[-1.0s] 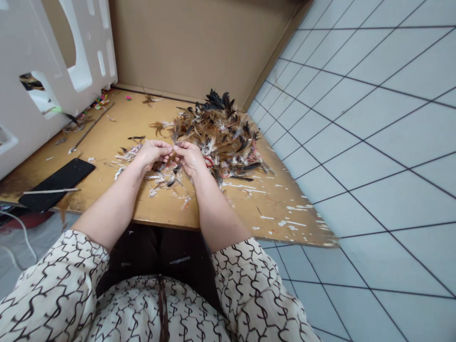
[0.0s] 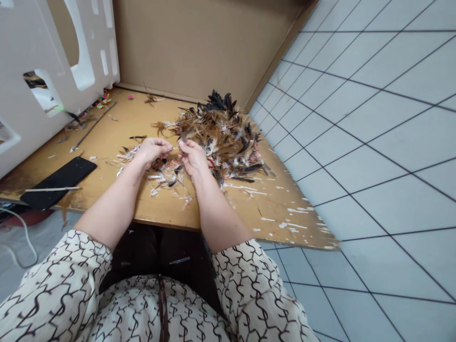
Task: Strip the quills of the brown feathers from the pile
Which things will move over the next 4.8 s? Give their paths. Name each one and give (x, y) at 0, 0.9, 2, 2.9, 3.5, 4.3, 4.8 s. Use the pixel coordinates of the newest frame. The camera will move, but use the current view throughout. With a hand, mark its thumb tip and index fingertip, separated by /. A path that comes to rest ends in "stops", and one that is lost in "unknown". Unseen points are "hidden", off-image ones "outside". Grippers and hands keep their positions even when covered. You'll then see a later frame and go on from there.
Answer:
small bunch of black and brown feathers: (181, 141) (181, 140) (162, 146) (158, 145) (183, 131) (189, 131) (199, 126)
left hand: (172, 147)/(170, 148) (151, 143)/(158, 141) (158, 144)/(157, 142) (155, 139)/(155, 137) (142, 131)/(139, 124) (119, 128)/(117, 122) (151, 147)/(148, 150)
right hand: (176, 141)/(182, 143) (175, 142)/(183, 146) (166, 146)/(176, 150) (163, 153)/(167, 154) (183, 142)/(188, 144) (190, 140)/(193, 142) (197, 137)/(198, 139)

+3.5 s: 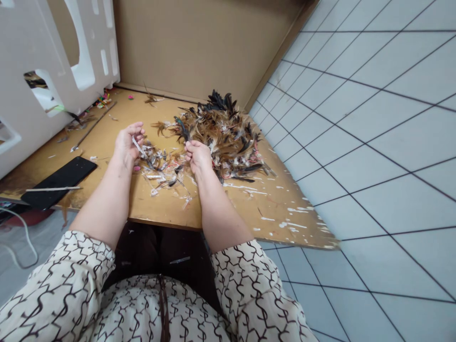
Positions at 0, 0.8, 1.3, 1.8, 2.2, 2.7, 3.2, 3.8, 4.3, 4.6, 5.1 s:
small bunch of black and brown feathers: (183, 131) (190, 131) (199, 126) (187, 129) (181, 129) (168, 136) (168, 138) (169, 140) (174, 138) (180, 136) (181, 134)
left hand: (142, 131)/(140, 124) (120, 128)/(117, 122) (151, 147)/(149, 150) (157, 152)/(155, 152) (163, 140)/(157, 140) (167, 137)/(160, 137) (169, 140)/(164, 138) (167, 138)/(160, 138) (161, 132)/(154, 135) (159, 131)/(154, 132) (163, 136)/(159, 136)
right hand: (183, 142)/(188, 144) (191, 140)/(193, 142) (197, 137)/(199, 139) (187, 139)/(188, 141) (180, 141)/(184, 143) (168, 147)/(171, 150) (167, 147)/(171, 150) (168, 150)/(171, 155) (174, 148)/(177, 154) (180, 147)/(183, 151) (180, 144)/(184, 147)

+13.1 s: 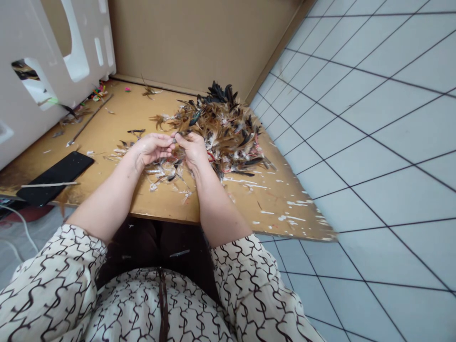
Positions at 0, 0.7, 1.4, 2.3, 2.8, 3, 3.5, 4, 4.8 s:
small bunch of black and brown feathers: (187, 126) (180, 137) (156, 110) (164, 115) (152, 106) (153, 106) (153, 105) (151, 105) (138, 98)
thin white strip: hidden hidden hidden hidden (150, 171) (150, 171) (160, 157) (165, 148) (158, 154)
left hand: (175, 144)/(175, 141) (173, 146)/(171, 145) (156, 128)/(152, 128) (162, 129)/(158, 130) (153, 125)/(150, 126) (153, 125)/(149, 126) (153, 125)/(150, 126) (152, 126)/(150, 126) (139, 117)/(138, 119)
right hand: (170, 132)/(172, 136) (182, 125)/(182, 132) (188, 129)/(190, 132) (165, 148)/(166, 149) (151, 168)/(151, 168) (156, 173)/(153, 172) (161, 159)/(164, 161) (163, 148)/(170, 152) (158, 153)/(158, 154)

